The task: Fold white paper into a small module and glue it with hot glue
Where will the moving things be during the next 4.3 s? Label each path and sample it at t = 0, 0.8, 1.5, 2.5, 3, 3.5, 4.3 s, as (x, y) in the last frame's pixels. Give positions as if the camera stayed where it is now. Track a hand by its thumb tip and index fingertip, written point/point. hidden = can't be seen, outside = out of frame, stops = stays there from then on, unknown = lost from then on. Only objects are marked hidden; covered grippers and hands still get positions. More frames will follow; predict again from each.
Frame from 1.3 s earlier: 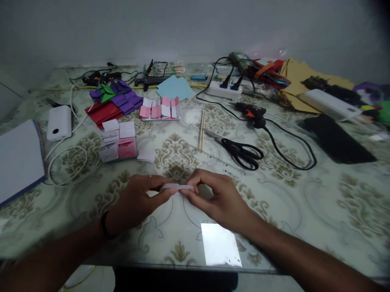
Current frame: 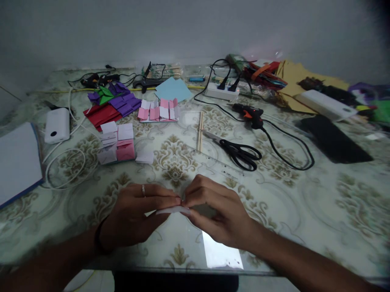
small folded white paper: (174, 210) (174, 199) (178, 201) (176, 192) (177, 204) (178, 204) (178, 201)
left hand: (173, 207)/(188, 208) (172, 188)/(166, 204) (174, 197)/(158, 209) (172, 192)/(174, 195) (171, 204)/(174, 212) (171, 204)/(177, 211) (169, 199)/(171, 207)
right hand: (183, 211)/(183, 214) (176, 194)/(183, 196) (172, 204)/(181, 202) (179, 193)/(183, 196) (187, 213)/(181, 209) (186, 215)/(181, 212) (185, 210)/(183, 209)

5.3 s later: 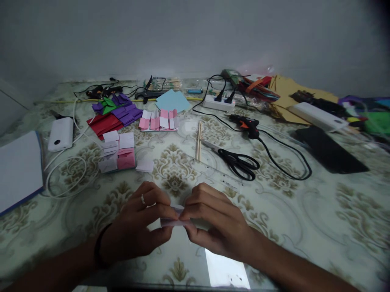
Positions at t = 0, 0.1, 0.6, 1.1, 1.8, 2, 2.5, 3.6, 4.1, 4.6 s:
small folded white paper: (175, 217) (175, 218) (172, 218) (172, 205) (179, 215) (178, 217) (179, 209) (184, 205) (176, 195) (178, 198)
left hand: (168, 214)/(177, 223) (168, 214)/(176, 224) (164, 214)/(165, 225) (164, 206)/(168, 209) (172, 214)/(176, 224) (173, 215)/(175, 224) (168, 208)/(170, 215) (172, 210)/(166, 219) unknown
right hand: (183, 221)/(179, 223) (182, 222)/(179, 223) (183, 216)/(182, 222) (187, 209)/(187, 202) (182, 217)/(180, 221) (182, 218)/(181, 222) (180, 214)/(180, 214) (179, 212)/(178, 191) (180, 200)/(184, 175) (176, 205)/(183, 212)

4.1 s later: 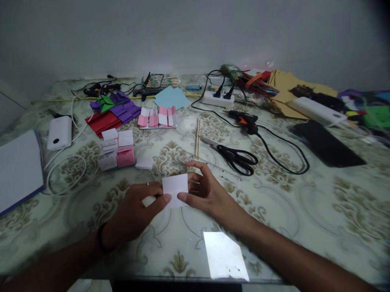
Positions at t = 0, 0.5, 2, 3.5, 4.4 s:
small folded white paper: (175, 191) (178, 193) (176, 194) (173, 196) (176, 204)
right hand: (179, 195)/(182, 171) (175, 200)/(182, 207) (181, 204)/(192, 209) (181, 198)/(181, 181) (184, 198)/(188, 200)

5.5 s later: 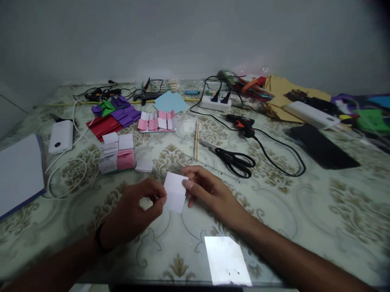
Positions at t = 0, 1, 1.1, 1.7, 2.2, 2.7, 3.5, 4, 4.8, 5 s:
small folded white paper: (175, 192) (167, 213) (166, 211) (174, 184) (176, 183) (173, 186) (176, 195) (173, 198) (175, 204) (175, 204)
left hand: (161, 197)/(162, 198) (164, 196)/(171, 193) (164, 194)/(170, 189) (158, 187)/(163, 181) (163, 200)/(173, 192) (161, 197)/(157, 197) (171, 202)/(172, 204) (168, 202)/(166, 193) (172, 204)/(167, 211) (171, 204)/(164, 212)
right hand: (184, 181)/(181, 175) (177, 229)/(167, 229) (178, 226)/(167, 225) (181, 202)/(166, 193) (182, 200)/(171, 192) (182, 197)/(173, 199) (179, 198)/(183, 192) (176, 198)/(178, 202) (173, 203)/(179, 209) (173, 202)/(177, 209)

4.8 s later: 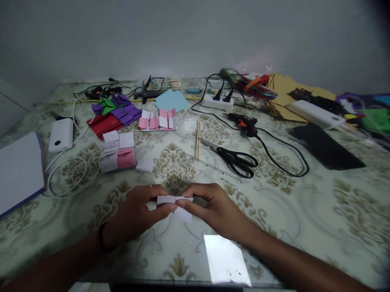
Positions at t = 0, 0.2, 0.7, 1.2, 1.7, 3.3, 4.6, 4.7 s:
left hand: (172, 203)/(167, 210) (171, 203)/(165, 211) (171, 207)/(168, 217) (173, 206)/(166, 219) (172, 203)/(164, 217) (171, 201)/(162, 212) (171, 196)/(167, 205) (169, 195)/(170, 200)
right hand: (174, 203)/(179, 209) (174, 202)/(178, 208) (173, 208)/(183, 216) (176, 200)/(185, 211) (172, 203)/(184, 211) (170, 212)/(176, 219) (176, 200)/(188, 210) (179, 198)/(186, 206)

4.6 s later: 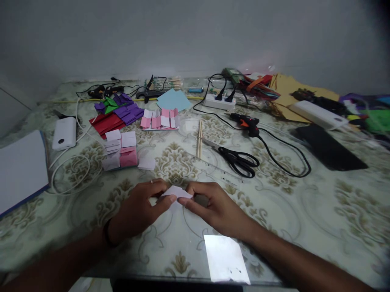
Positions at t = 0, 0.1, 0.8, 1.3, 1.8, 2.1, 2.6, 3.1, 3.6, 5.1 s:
small folded white paper: (177, 195) (176, 195) (179, 206) (178, 203) (174, 197) (177, 199) (178, 201) (180, 209) (179, 211) (179, 197)
left hand: (173, 194)/(169, 203) (171, 193)/(172, 198) (172, 205)/(179, 212) (168, 205)/(166, 212) (169, 191)/(163, 193) (172, 198)/(169, 194) (173, 201)/(180, 203) (176, 206)/(178, 211) (174, 206)/(185, 210) (171, 193)/(166, 209)
right hand: (178, 198)/(190, 208) (181, 196)/(188, 204) (186, 209)/(182, 212) (187, 205)/(185, 207) (183, 193)/(182, 191) (181, 196)/(185, 203) (184, 205)/(186, 209) (186, 210)/(184, 213) (186, 211)/(184, 217) (177, 196)/(182, 197)

